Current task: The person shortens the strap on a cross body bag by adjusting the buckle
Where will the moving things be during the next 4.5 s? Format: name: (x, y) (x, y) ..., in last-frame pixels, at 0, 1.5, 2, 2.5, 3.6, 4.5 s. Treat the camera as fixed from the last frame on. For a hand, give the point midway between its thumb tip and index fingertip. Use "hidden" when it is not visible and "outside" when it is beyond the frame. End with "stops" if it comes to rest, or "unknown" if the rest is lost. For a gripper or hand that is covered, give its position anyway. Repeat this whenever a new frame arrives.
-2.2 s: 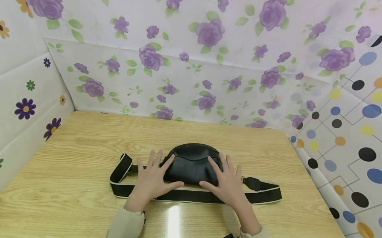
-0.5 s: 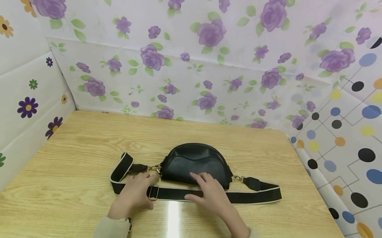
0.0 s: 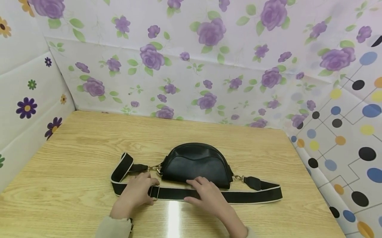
black bag strap with cream edges and metal buckle: (173, 194) (179, 191) (182, 190) stops
left hand: (156, 193) (172, 188) (177, 188) (179, 189) (182, 185) (185, 189)

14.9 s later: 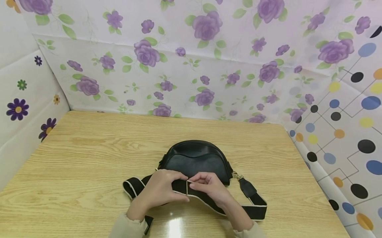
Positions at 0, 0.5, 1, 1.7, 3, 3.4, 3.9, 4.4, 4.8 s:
right hand: (187, 182) (194, 184) (193, 183) (191, 183) (188, 184) (187, 184) (192, 184) (189, 184) (187, 184)

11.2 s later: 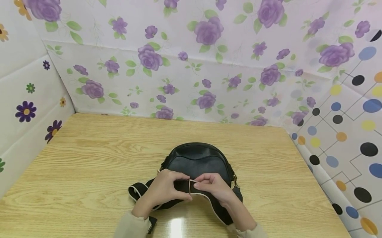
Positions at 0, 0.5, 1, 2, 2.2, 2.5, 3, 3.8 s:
right hand: (191, 183) (197, 186) (198, 185) (193, 183) (192, 183) (190, 183) (190, 182) (199, 188)

